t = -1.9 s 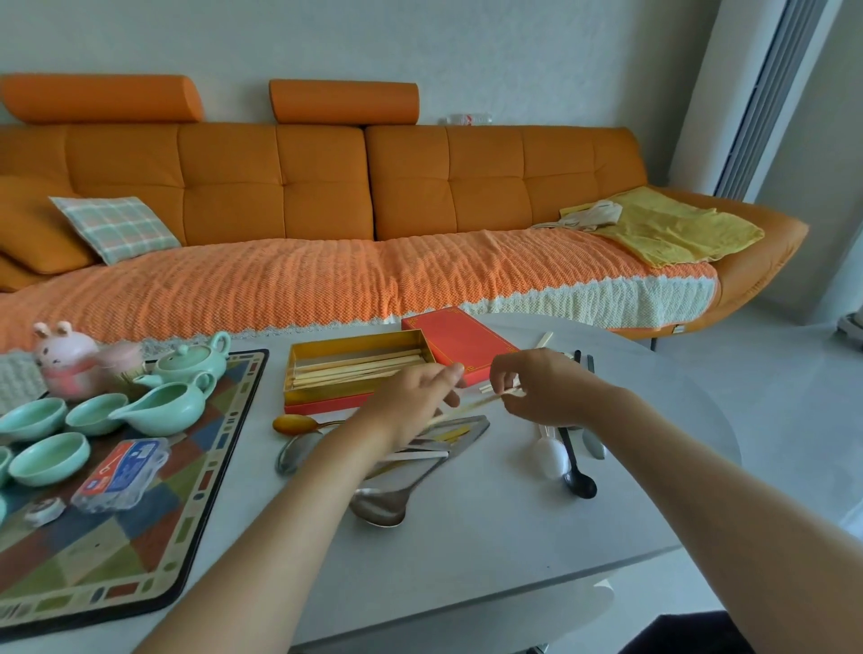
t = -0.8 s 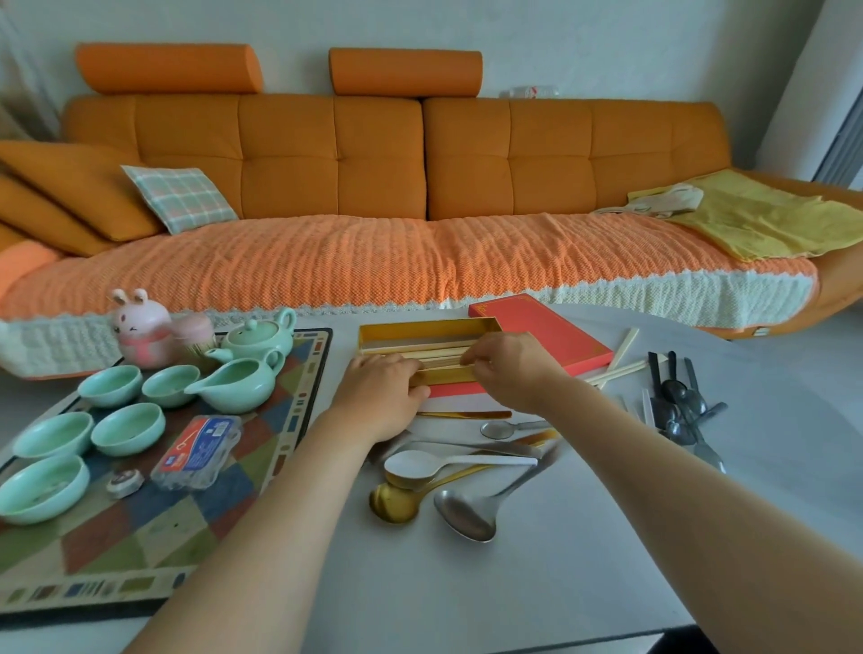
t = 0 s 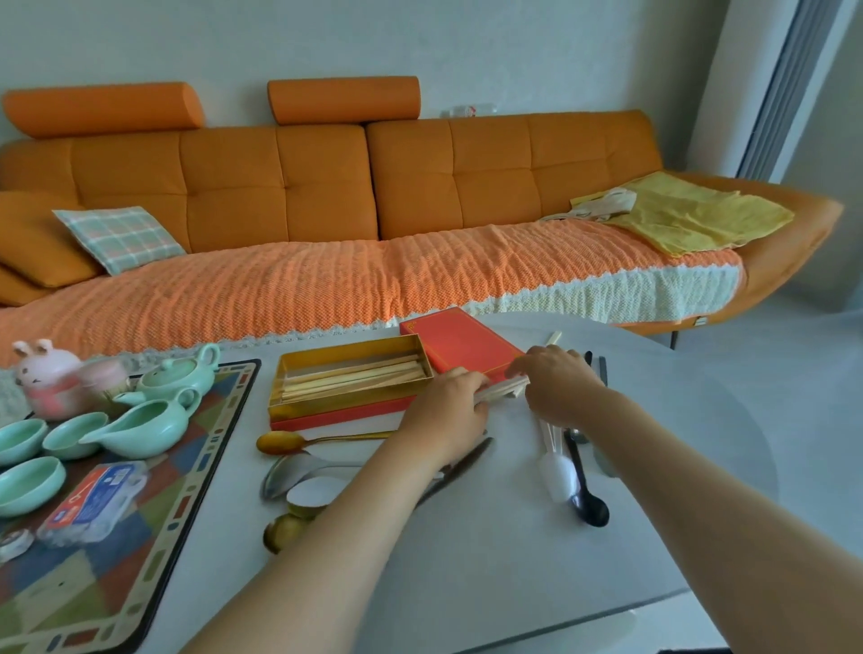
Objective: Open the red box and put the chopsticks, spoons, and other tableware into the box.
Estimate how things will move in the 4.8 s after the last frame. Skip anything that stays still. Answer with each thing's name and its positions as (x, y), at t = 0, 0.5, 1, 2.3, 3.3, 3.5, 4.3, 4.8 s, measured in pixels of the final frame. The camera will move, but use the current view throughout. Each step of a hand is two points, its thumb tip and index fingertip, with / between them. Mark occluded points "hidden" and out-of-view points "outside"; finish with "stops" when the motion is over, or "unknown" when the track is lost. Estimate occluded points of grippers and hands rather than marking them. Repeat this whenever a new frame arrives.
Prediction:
pair of wooden chopsticks: (515, 386) (511, 393) (396, 366) hidden hidden hidden hidden hidden
pair of wooden chopsticks: (550, 344) (550, 344) (550, 344) (550, 344) (533, 379) (521, 380) (356, 367) (354, 380)
left hand: (483, 393)/(492, 380) (485, 399)/(496, 395) (344, 368)/(349, 367) (400, 380)/(405, 354) (499, 383)/(499, 387) (485, 379)/(488, 382) (309, 395)/(313, 368) (320, 396)/(330, 365)
right hand: (539, 381)/(503, 371) (512, 387)/(498, 388) (459, 354)/(441, 356) (485, 351)/(462, 367) (557, 379)/(518, 370) (537, 373)/(515, 369) (403, 359)/(387, 359) (385, 378)/(374, 386)

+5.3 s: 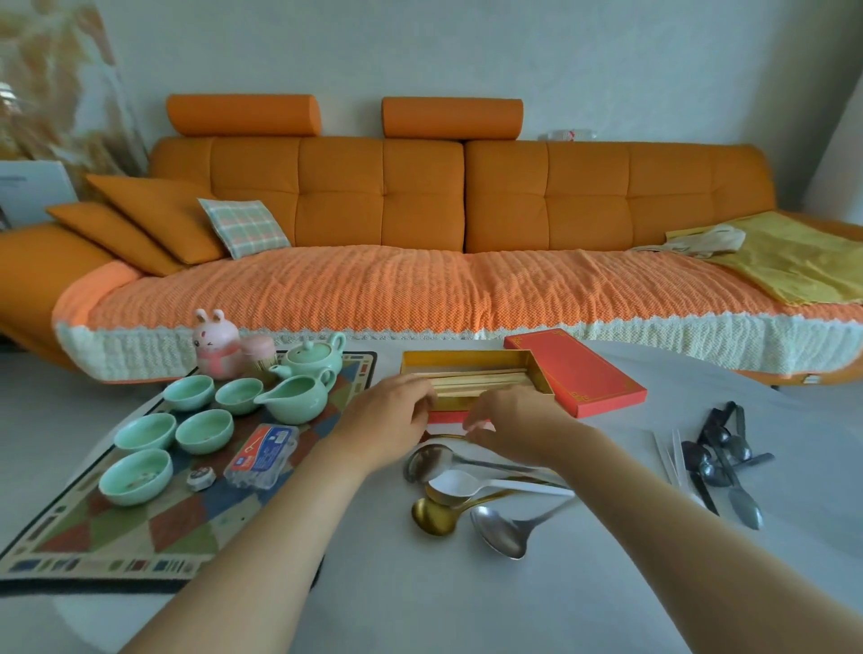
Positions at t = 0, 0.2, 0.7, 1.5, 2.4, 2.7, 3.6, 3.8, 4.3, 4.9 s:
slim gold spoon: (448, 436) (447, 438) (440, 420) (451, 391) (464, 394) hidden hidden hidden hidden hidden
silver tablespoon: (479, 464) (479, 464) (479, 464) (479, 464) (479, 465) (472, 413) (457, 363) (456, 360) (457, 373) (457, 373)
left hand: (425, 404)/(437, 397) (423, 430)/(435, 405) (394, 409)/(415, 406) (435, 405)/(434, 379) (448, 471)/(458, 440) (447, 410)/(448, 395) (450, 382)/(439, 356) (451, 382)/(438, 359) (456, 399)/(454, 393) (440, 392)/(442, 369)
right hand: (467, 429)/(464, 429) (469, 432)/(460, 435) (463, 420)/(456, 423) (486, 376)/(474, 380) (492, 461)/(488, 467) (500, 417)/(486, 422) (494, 357)/(474, 362) (489, 360)/(468, 364) (486, 405)/(483, 408) (474, 394)/(492, 417)

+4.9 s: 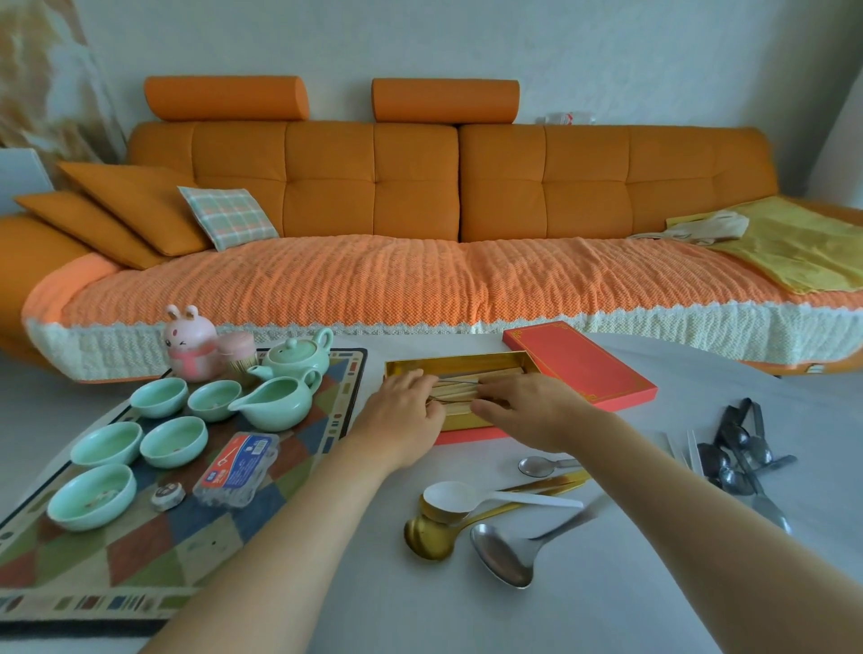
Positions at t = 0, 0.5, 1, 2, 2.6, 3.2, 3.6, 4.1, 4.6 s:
white soup spoon: (488, 496) (488, 496) (484, 489) (463, 380) stops
small silver spoon: (556, 464) (556, 464) (556, 464) (556, 464) (556, 464) (544, 457) (491, 383) (489, 368) hidden
left hand: (436, 395)/(437, 369) (449, 393)/(445, 373) (458, 491)/(457, 477) (453, 399)/(442, 368) (464, 396)/(462, 376) (536, 464)/(541, 439) (459, 373)/(473, 368) (450, 381)/(445, 349) (463, 384)/(451, 349)
right hand: (473, 397)/(493, 421) (482, 411)/(473, 410) (491, 488)/(484, 485) (503, 376)/(483, 374) (516, 384)/(492, 394) (552, 462)/(542, 460) (519, 387)/(501, 384) (520, 355)/(497, 357) (498, 380)/(474, 376)

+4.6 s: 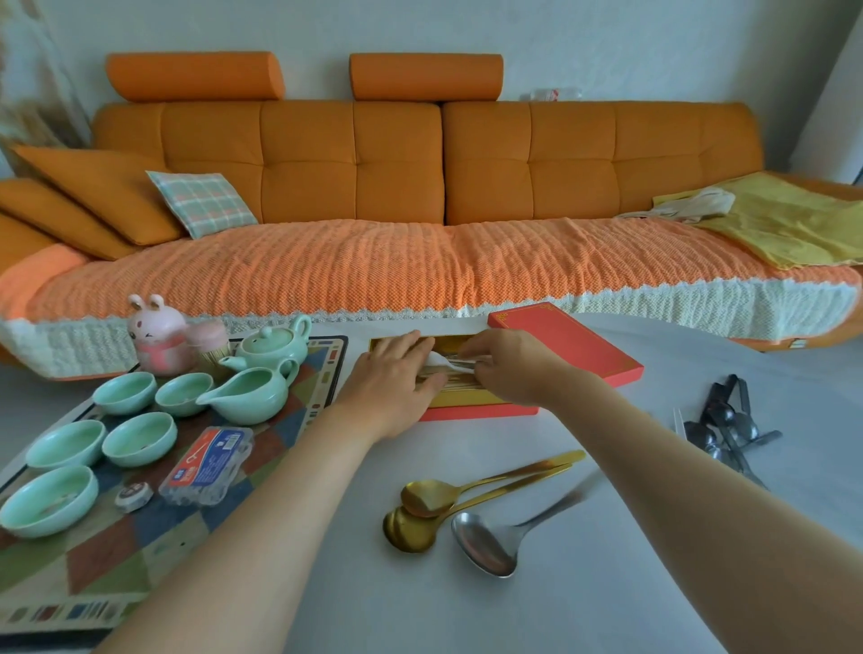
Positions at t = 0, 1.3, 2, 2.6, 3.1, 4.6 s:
long gold spoon: (479, 481) (438, 382) (430, 378) hidden hidden hidden
round gold spoon: (465, 504) (465, 504) (465, 504) (465, 504) (455, 512) (427, 375)
left hand: (445, 369)/(433, 333) (400, 371)/(418, 366) (412, 392)/(411, 369) (419, 400)/(422, 376) (436, 544)/(429, 506) (410, 396)/(413, 369)
right hand: (482, 363)/(458, 361) (475, 387)/(466, 398) (473, 373)/(436, 383) (480, 388)/(451, 391) (471, 499)/(470, 495) (461, 380)/(437, 386)

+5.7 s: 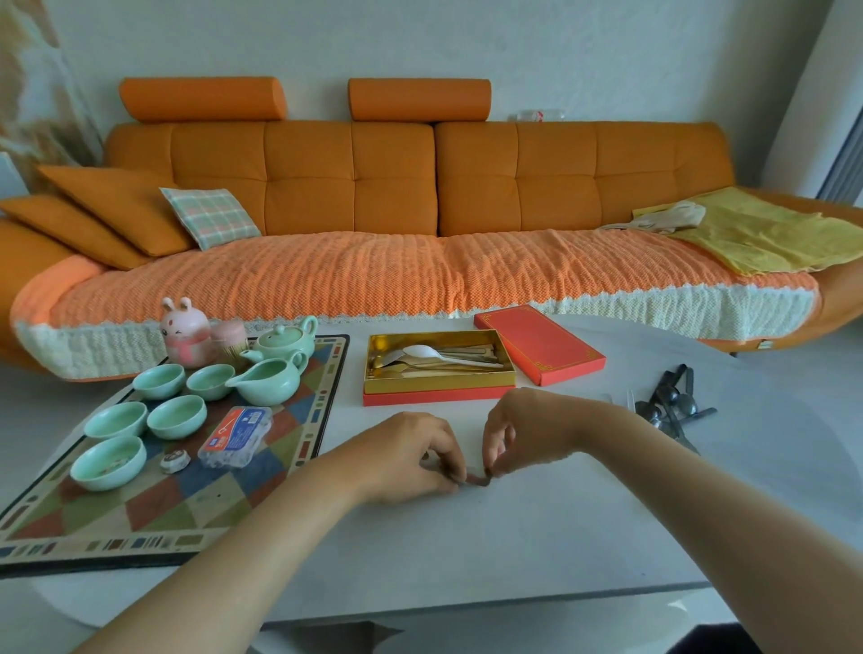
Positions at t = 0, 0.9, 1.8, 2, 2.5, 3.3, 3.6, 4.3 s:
large silver serving spoon: (476, 477) (425, 352) (449, 359) (423, 356) stops
white plastic spoon: hidden hidden hidden hidden (662, 447) (501, 421) (464, 405) (432, 359)
translucent plastic spoon: hidden hidden hidden hidden (637, 463) (491, 428) (463, 431) (463, 431)
long black plastic spoon: hidden hidden hidden hidden (664, 470) (607, 462) (588, 456) (588, 456)
left hand: (459, 483)/(468, 479) (389, 358)/(388, 330) (436, 375)/(435, 340) (493, 382)/(495, 362) (661, 453)/(635, 422) (481, 428)/(486, 404) (445, 407)/(455, 391) (428, 375)/(425, 350)
right hand: (489, 469)/(484, 467) (466, 345)/(444, 343) (483, 367)/(465, 359) (546, 376)/(523, 374) (669, 416)/(618, 414) (512, 413)/(502, 413) (478, 417)/(473, 409) (460, 359)/(448, 363)

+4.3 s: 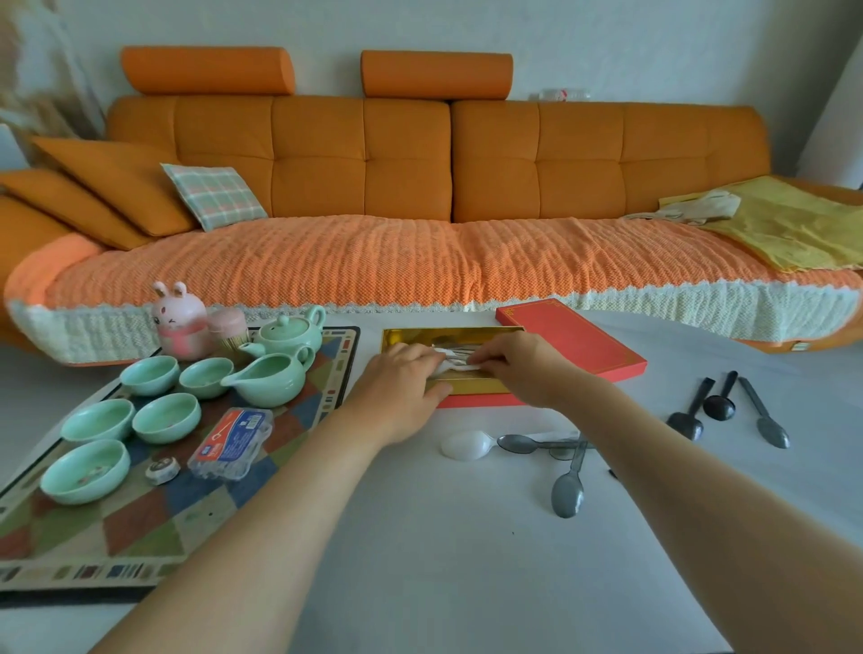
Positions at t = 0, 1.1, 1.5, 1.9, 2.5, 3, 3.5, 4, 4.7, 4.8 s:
white plastic spoon: (458, 363) (444, 379) (444, 379) (444, 379) (444, 379) (444, 379) hidden hidden hidden hidden
translucent plastic spoon: (488, 442) (482, 431) (450, 359) (439, 371) (455, 368) (455, 368) hidden hidden hidden hidden
gray plastic spoon: (542, 444) (542, 444) (542, 444) (542, 444) (542, 444) (523, 440) (475, 373) (458, 357) hidden hidden
left hand: (449, 378)/(445, 348) (470, 435)/(476, 415) (425, 363)/(432, 330) (420, 385)/(418, 347) (425, 389)/(434, 351) (523, 446)/(523, 424) (453, 366)/(456, 364) (433, 367)/(440, 352) (475, 389)/(474, 371) (490, 400)/(486, 396)
right hand: (484, 359)/(470, 364) (498, 439)/(481, 424) (493, 353)/(469, 349) (475, 358)/(449, 366) (496, 378)/(466, 373) (521, 439)/(512, 430) (502, 382)/(487, 386) (494, 348)/(467, 345) (514, 376)/(486, 384) (529, 401)/(491, 415)

